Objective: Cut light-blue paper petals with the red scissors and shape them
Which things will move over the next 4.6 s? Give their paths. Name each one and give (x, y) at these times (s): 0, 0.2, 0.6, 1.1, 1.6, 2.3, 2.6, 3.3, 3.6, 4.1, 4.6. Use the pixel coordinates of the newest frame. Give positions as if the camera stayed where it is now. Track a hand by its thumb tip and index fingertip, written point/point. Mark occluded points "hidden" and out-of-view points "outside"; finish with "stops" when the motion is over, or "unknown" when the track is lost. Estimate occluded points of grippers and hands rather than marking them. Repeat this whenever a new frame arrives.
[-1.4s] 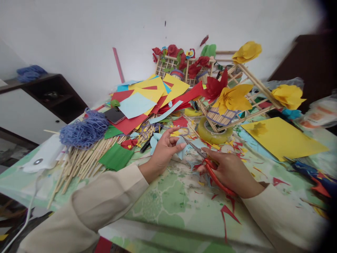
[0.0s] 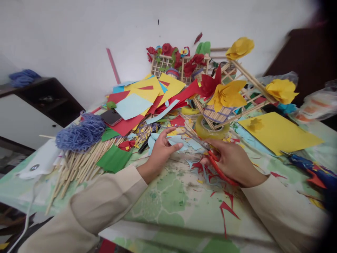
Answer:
right hand: (203, 157)/(204, 142) (201, 162)/(200, 146) (200, 163)/(198, 147) (200, 163)/(198, 150) (202, 162)/(198, 150) (206, 160)/(199, 150) (204, 161)/(199, 152) (201, 164)/(198, 151) (201, 163)/(199, 153) (200, 161)/(201, 145) (202, 162)/(199, 149)

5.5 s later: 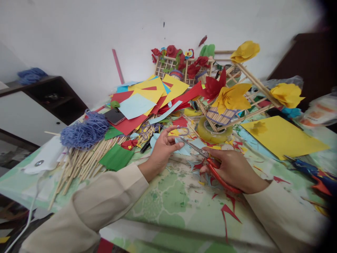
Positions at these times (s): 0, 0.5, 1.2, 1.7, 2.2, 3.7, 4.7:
red-handled scissors: (209, 160) (210, 159) (210, 159) (211, 154) (212, 151) (212, 156) (218, 149)
light-blue paper piece: (181, 145) (181, 145) (182, 148) (179, 142) (195, 155) (185, 146) (163, 133)
left hand: (185, 143)/(177, 127) (185, 143)/(177, 124) (187, 147)/(181, 126) (185, 142)/(178, 127) (199, 158)/(193, 145) (183, 143)/(181, 145) (167, 132)/(167, 133)
right hand: (204, 164)/(201, 153) (204, 164)/(202, 151) (204, 165)/(202, 154) (205, 158)/(205, 146) (200, 158)/(197, 147) (207, 158)/(206, 144) (212, 150)/(212, 139)

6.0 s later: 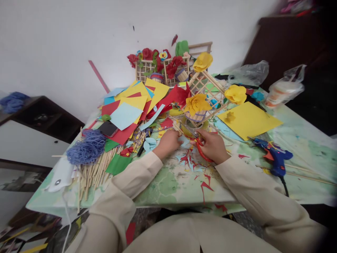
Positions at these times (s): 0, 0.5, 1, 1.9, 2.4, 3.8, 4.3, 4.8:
red-handled scissors: (197, 141) (203, 142) (199, 147) (203, 151) stops
light-blue paper piece: (182, 140) (169, 130) (172, 146) (174, 151) (174, 155) (175, 153) (177, 151) (171, 145)
left hand: (182, 142)/(179, 139) (169, 131)/(167, 131) (174, 145)/(173, 145) (176, 152)/(176, 156) (176, 154)/(179, 157) (180, 156)/(182, 159) (179, 153)/(179, 158) (174, 148)/(170, 153)
right hand: (193, 141)/(195, 131) (199, 144)/(200, 134) (201, 147)/(197, 139) (176, 151)/(178, 153) (176, 152)/(178, 155) (177, 151)/(178, 155) (176, 152)/(185, 159) (197, 133)/(201, 140)

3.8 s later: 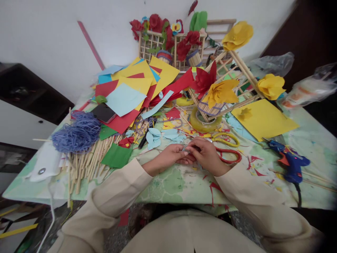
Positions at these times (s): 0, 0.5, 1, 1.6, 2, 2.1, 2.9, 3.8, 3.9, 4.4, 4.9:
light-blue paper piece: (185, 149) (187, 147) (181, 139) (191, 144) (192, 141) (190, 142) (189, 149) (186, 147) (185, 149) (175, 137) (173, 139)
left hand: (193, 154)/(192, 156) (192, 150)/(189, 156) (186, 143)/(179, 149) (189, 147)/(188, 151) (183, 139)/(186, 140) (186, 141)/(187, 142) (188, 145)/(188, 144) (188, 148)/(186, 138) (189, 150)/(186, 140) (178, 138)/(172, 129) (177, 138)/(172, 129)
right hand: (187, 147)/(188, 151) (186, 149)/(195, 157) (214, 129)/(216, 138) (198, 142)/(201, 152) (198, 143)/(203, 152) (195, 146)/(198, 153) (193, 152)/(191, 154) (190, 146)/(195, 153) (190, 146)/(194, 153) (217, 146)/(216, 143) unknown

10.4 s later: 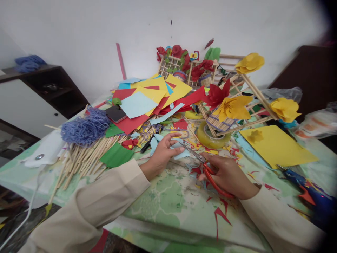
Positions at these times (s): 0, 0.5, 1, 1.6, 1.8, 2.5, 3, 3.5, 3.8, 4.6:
red-handled scissors: (206, 167) (206, 167) (206, 166) (206, 166) (206, 167) (196, 153) (206, 152) (205, 156) (207, 157) (203, 161)
light-blue paper piece: (180, 150) (179, 148) (178, 149) (179, 153) (179, 153) (186, 162) (188, 156) (190, 160) (183, 151) (179, 146)
left hand: (186, 149)/(181, 134) (184, 146)/(177, 131) (183, 144)/(176, 130) (187, 150)/(180, 131) (186, 149)/(179, 131) (196, 168)/(189, 137) (193, 160)/(182, 129) (195, 160)/(188, 136) (189, 152)/(181, 130) (186, 150)/(177, 128)
right hand: (200, 174)/(198, 155) (200, 171)/(199, 155) (200, 174)/(199, 155) (199, 176)/(199, 155) (199, 176)/(198, 155) (187, 161)/(186, 146) (194, 159)/(197, 151) (192, 162)/(194, 148) (200, 161)/(201, 146) (197, 167)/(198, 149)

